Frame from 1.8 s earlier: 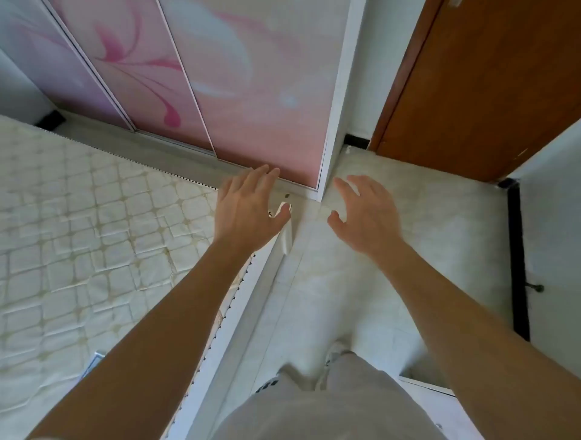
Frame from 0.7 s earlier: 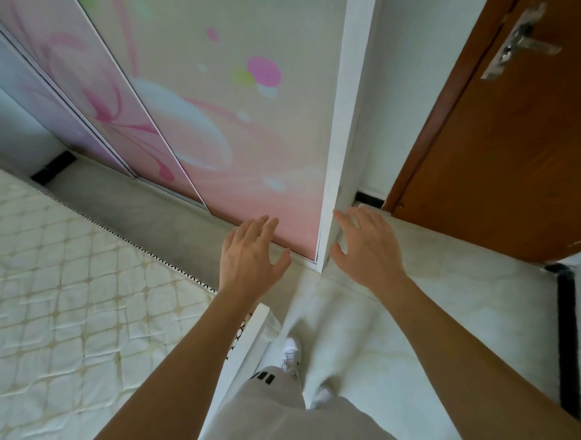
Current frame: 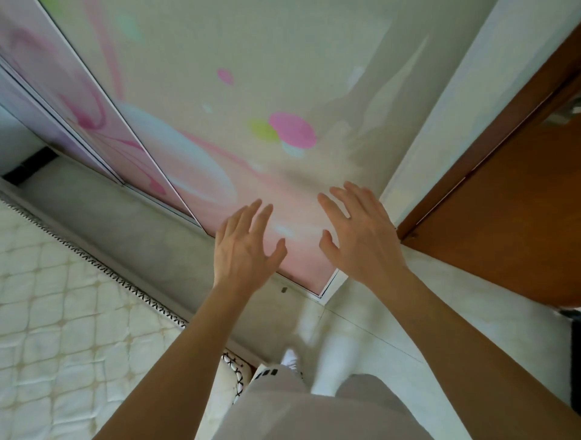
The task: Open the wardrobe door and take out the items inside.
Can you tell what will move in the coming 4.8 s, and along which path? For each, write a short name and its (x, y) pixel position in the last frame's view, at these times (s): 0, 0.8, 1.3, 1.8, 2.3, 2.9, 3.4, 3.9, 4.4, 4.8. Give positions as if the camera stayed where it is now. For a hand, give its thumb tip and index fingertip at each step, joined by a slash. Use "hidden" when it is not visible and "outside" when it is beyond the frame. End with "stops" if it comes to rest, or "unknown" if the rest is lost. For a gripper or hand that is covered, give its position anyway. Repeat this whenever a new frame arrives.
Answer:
pink floral sliding wardrobe door: (259, 127) outside outside outside outside outside outside outside (134, 236) (134, 236)
left hand: (279, 239)/(266, 208) (313, 111)/(282, 4) (280, 93)/outside (305, 73)/outside (289, 36)/outside (202, 21)/outside (115, 2)/outside outside (67, 1)/outside (209, 104)/(199, 83)
right hand: (332, 226)/(328, 195) (348, 98)/(349, 9) (304, 68)/outside (318, 34)/outside (290, 16)/outside (184, 2)/outside outside outside outside (252, 105)/(258, 88)

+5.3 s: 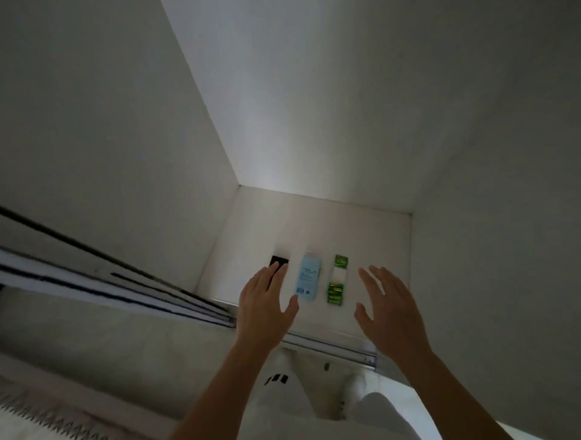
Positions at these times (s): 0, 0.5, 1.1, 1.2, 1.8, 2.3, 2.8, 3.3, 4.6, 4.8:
black screwdriver case sleeve: (277, 270) (277, 270) (276, 276) (275, 277) (306, 276) (312, 278) (318, 281) (321, 285) (332, 258) (332, 251)
light blue cardboard box: (308, 277) (308, 277) (308, 277) (308, 277) (308, 277) (308, 277) (328, 276) (330, 274) (346, 240) (350, 229)
green battery pack: (338, 279) (338, 279) (338, 279) (338, 279) (337, 280) (336, 280) (339, 280) (339, 281) (361, 255) (371, 248)
left hand: (296, 296)/(283, 269) (279, 276)/(273, 260) (283, 283)/(268, 272) (282, 286)/(267, 274) (311, 284)/(301, 273) (313, 278)/(303, 266) (320, 283)/(316, 279) (326, 283)/(317, 277) (332, 256)/(332, 251) (333, 249)/(333, 243)
right hand: (361, 305)/(366, 278) (339, 288)/(350, 269) (334, 298)/(344, 294) (332, 297)/(341, 293) (336, 288)/(342, 292) (338, 284)/(344, 290) (342, 283)/(347, 290) (339, 281)/(340, 293) (358, 259)/(353, 267) (367, 254)/(360, 262)

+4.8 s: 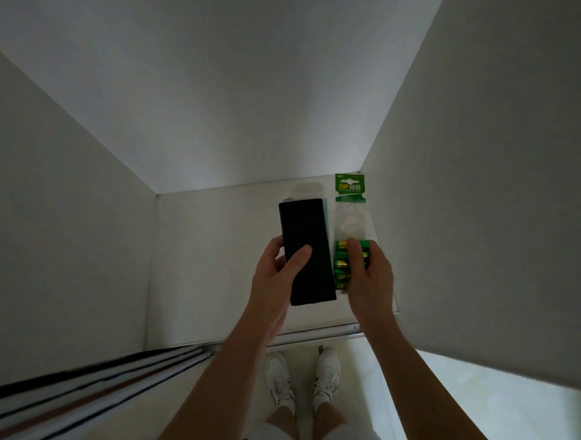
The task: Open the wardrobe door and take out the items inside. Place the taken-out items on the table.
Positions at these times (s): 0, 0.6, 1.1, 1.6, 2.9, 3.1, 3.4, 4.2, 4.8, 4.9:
black screwdriver case sleeve: (307, 252) (391, 314) outside outside hidden hidden hidden hidden hidden hidden
light blue cardboard box: (324, 218) (398, 247) (537, 416) outside hidden hidden hidden hidden hidden hidden
green battery pack: (351, 231) (476, 312) outside outside hidden hidden hidden hidden hidden hidden
left hand: (310, 254)/(305, 243) (405, 329)/(382, 291) outside outside unknown
right hand: (353, 242)/(346, 255) (479, 325)/(455, 342) outside outside unknown

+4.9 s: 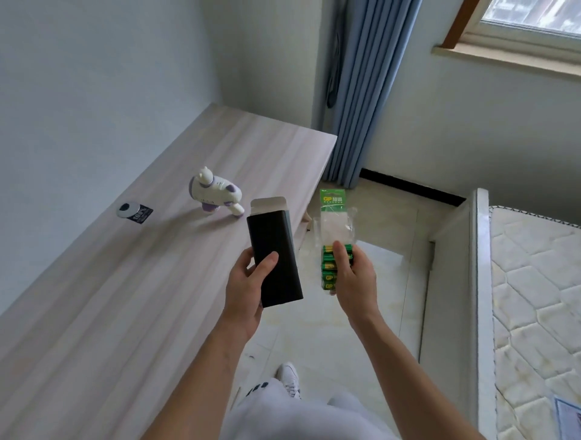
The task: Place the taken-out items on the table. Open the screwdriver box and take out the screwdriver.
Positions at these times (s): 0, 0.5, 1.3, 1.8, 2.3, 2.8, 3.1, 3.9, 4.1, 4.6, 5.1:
black screwdriver case sleeve: (275, 259) (272, 180) (229, 176) (210, 252) (201, 284) (203, 287) (203, 288) (181, 306) (183, 284) (202, 240) (219, 209)
light blue cardboard box: (270, 206) (265, 139) (198, 139) (169, 227) (163, 271) (169, 272) (172, 270) (181, 264) stops
green battery pack: (335, 239) (310, 161) (235, 139) (211, 205) (207, 253) (202, 263) (204, 262) (202, 253) stops
left hand: (276, 256)/(273, 246) (274, 177)/(269, 172) (230, 172)/(220, 173) (211, 247)/(202, 254) (201, 282)/(197, 289) (201, 283)/(191, 299) (200, 287)/(189, 303) (179, 306)/(175, 311) (182, 285)/(176, 287) (187, 240)/(196, 240) (205, 206)/(204, 206)
right hand: (338, 244)/(333, 262) (311, 164)/(311, 181) (240, 140)/(248, 152) (215, 203)/(226, 212) (208, 252)/(220, 258) (207, 265)/(221, 264) (209, 267)/(218, 261) (207, 265)/(215, 265) (188, 276)/(197, 278) (192, 229)/(213, 242) (208, 198)/(220, 210)

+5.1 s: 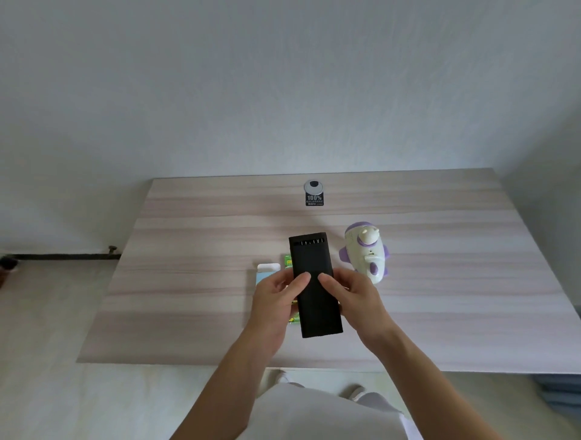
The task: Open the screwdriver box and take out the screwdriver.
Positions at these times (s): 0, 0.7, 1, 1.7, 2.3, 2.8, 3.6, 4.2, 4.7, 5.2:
black screwdriver case sleeve: (317, 290) (317, 288) (322, 300) (323, 317) (307, 322) (261, 335) (234, 296) (221, 292) stops
black screwdriver bit tray: (309, 240) (312, 232) (313, 238) (297, 248) (264, 263) (164, 297) (165, 304) (217, 276) (308, 260) (329, 270)
left hand: (308, 275)/(311, 272) (311, 258)/(315, 262) (316, 267)/(318, 267) (302, 273)/(307, 266) (270, 274)/(272, 272) (163, 293)/(167, 293) (160, 307)/(166, 298) (211, 278)/(216, 269) (303, 261)/(309, 251) (324, 268)/(329, 256)
right hand: (319, 274)/(320, 289) (320, 262)/(317, 265) (318, 250)/(326, 274) (308, 272)/(307, 276) (291, 312)/(301, 309) (231, 324)/(247, 325) (218, 289)/(229, 284) (234, 267)/(231, 267) (318, 250)/(313, 244) (335, 255)/(327, 249)

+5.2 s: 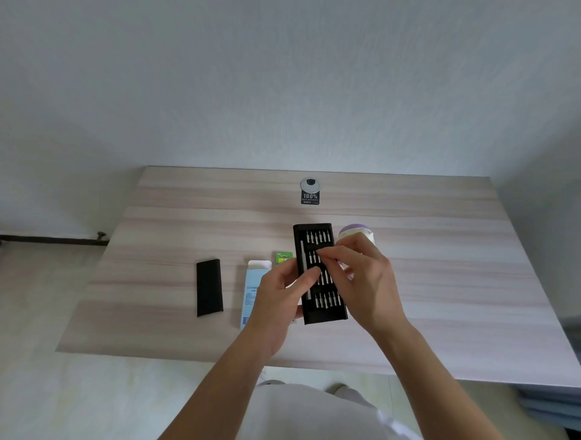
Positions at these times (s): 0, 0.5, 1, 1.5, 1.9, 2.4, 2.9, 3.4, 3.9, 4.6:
black screwdriver bit tray: (320, 273) (314, 277) (317, 276) (318, 274) (311, 276) (307, 278) (309, 276) (309, 255) (312, 247) (320, 245)
left hand: (315, 272)/(321, 260) (309, 276)/(315, 267) (312, 274)/(318, 266) (311, 271)/(320, 264) (307, 271)/(315, 266) (302, 275)/(310, 268) (304, 273)/(311, 267) (298, 250)/(312, 244) (308, 233)/(339, 245) (315, 230)/(342, 239)
right hand: (327, 258)/(320, 252) (322, 262)/(316, 257) (325, 262)/(318, 259) (318, 250)/(307, 242) (306, 246)/(300, 244) (300, 258)/(293, 253) (301, 257)/(293, 256) (312, 258)/(315, 247) (308, 256)/(311, 233) (313, 253)/(321, 232)

